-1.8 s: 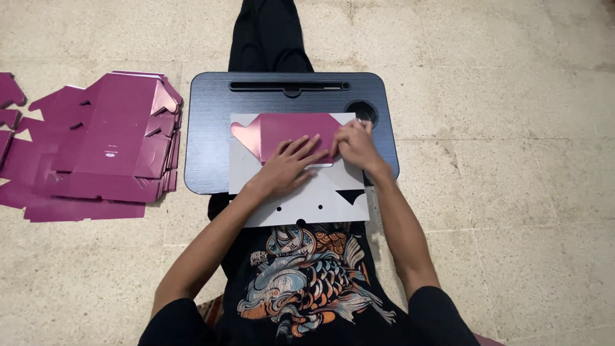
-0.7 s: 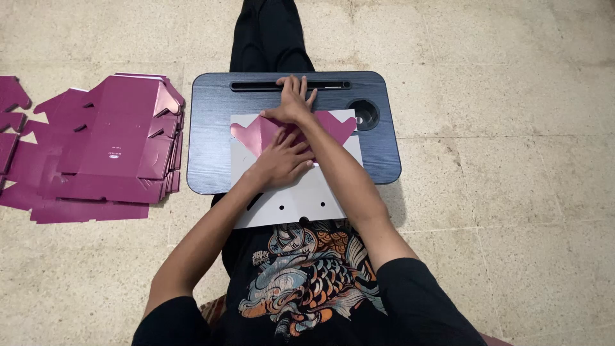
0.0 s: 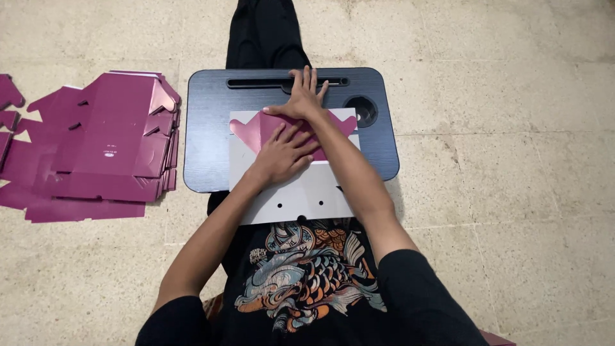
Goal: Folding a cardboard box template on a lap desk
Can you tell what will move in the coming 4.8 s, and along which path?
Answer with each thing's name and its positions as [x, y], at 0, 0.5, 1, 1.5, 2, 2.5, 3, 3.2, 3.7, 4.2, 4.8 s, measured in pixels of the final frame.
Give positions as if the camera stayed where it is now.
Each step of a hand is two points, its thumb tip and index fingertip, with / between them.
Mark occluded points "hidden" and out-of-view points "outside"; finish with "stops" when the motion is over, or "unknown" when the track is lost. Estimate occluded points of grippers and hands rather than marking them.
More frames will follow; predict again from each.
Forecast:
right hand: [264, 113]/[289, 74] [266, 113]/[287, 76] [303, 110]/[322, 79] [320, 110]/[326, 79] [306, 102]/[315, 73] [256, 108]/[276, 75] [266, 111]/[288, 71] [283, 111]/[304, 74] [311, 109]/[327, 82] [276, 109]/[274, 73] [254, 110]/[267, 73]

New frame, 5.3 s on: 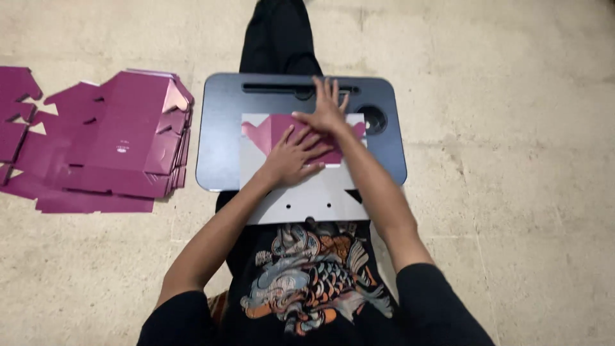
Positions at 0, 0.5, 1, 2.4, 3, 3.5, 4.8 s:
right hand: [294, 115]/[315, 76] [334, 119]/[348, 84] [312, 103]/[329, 77] [276, 111]/[307, 69] [332, 119]/[359, 77] [287, 116]/[311, 83] [347, 144]/[365, 115]

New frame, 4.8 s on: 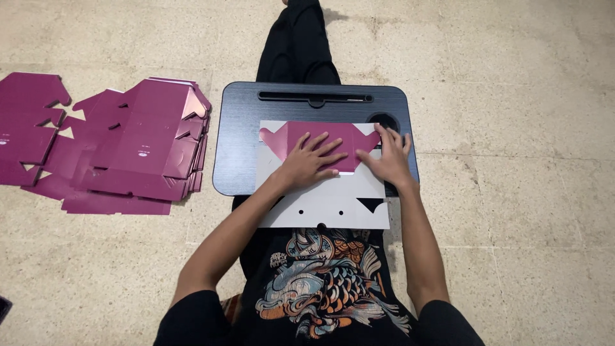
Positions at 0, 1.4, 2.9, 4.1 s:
magenta and white cardboard box template: [321, 171] [320, 155] stops
left hand: [341, 175]/[347, 156] [342, 157]/[345, 139] [332, 131]/[342, 122] [339, 131]/[342, 121]
right hand: [358, 151]/[376, 123] [368, 135]/[378, 121] [351, 121]/[371, 93] [345, 124]/[375, 85]

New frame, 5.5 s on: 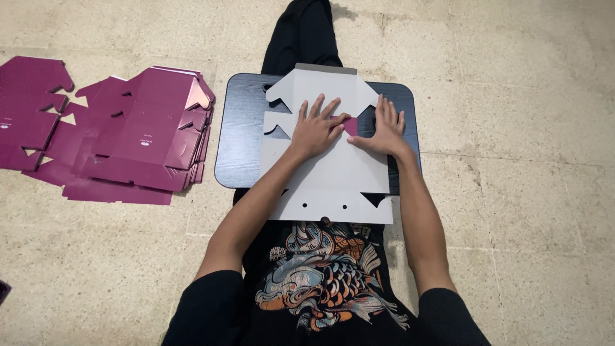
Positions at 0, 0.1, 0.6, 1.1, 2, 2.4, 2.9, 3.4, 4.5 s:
left hand: [345, 126]/[348, 115] [344, 126]/[348, 115] [345, 125]/[348, 114] [345, 126]/[349, 115] [345, 126]/[350, 116] [345, 126]/[349, 115] [346, 126]/[349, 116] [345, 126]/[349, 116] [330, 104]/[330, 84]
right hand: [346, 140]/[380, 94] [349, 133]/[380, 94] [349, 135]/[384, 93] [348, 135]/[383, 91] [358, 113]/[390, 89] [352, 127]/[383, 88] [356, 115]/[386, 83] [354, 136]/[381, 90] [346, 143]/[350, 129]

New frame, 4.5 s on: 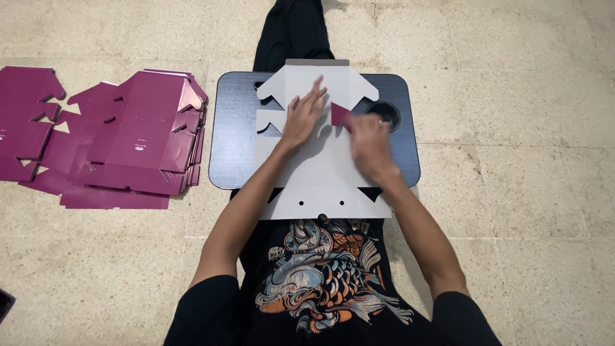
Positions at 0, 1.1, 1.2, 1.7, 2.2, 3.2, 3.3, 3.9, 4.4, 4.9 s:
left hand: [323, 100]/[323, 79] [319, 108]/[323, 101] [302, 114]/[300, 99] [256, 130]/[252, 123] [287, 133]/[279, 104] [297, 127]/[302, 125] [296, 124]/[301, 123] [296, 119]/[297, 110] [294, 131]/[297, 104] [294, 119]/[280, 79]
right hand: [341, 138]/[345, 124] [315, 136]/[318, 116] [314, 136]/[317, 114] [314, 135]/[318, 114] [315, 135]/[320, 112] [312, 142]/[307, 120] [311, 142]/[306, 120] [313, 139]/[310, 122] stops

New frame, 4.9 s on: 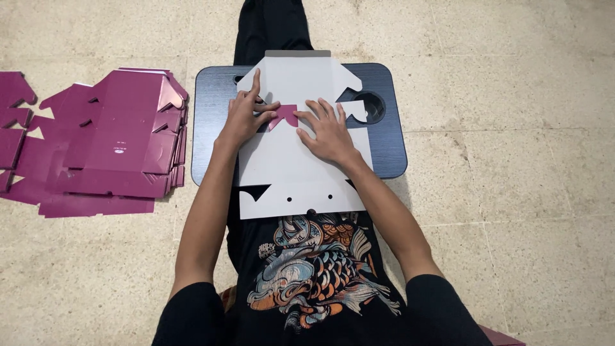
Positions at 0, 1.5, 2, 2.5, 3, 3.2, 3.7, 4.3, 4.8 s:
left hand: [277, 114]/[260, 73] [276, 131]/[279, 101] [277, 125]/[278, 93] [277, 113]/[279, 95] [277, 115]/[279, 92] [280, 113]/[278, 91] [277, 113]/[276, 89] [279, 130]/[275, 79] [277, 127]/[277, 86]

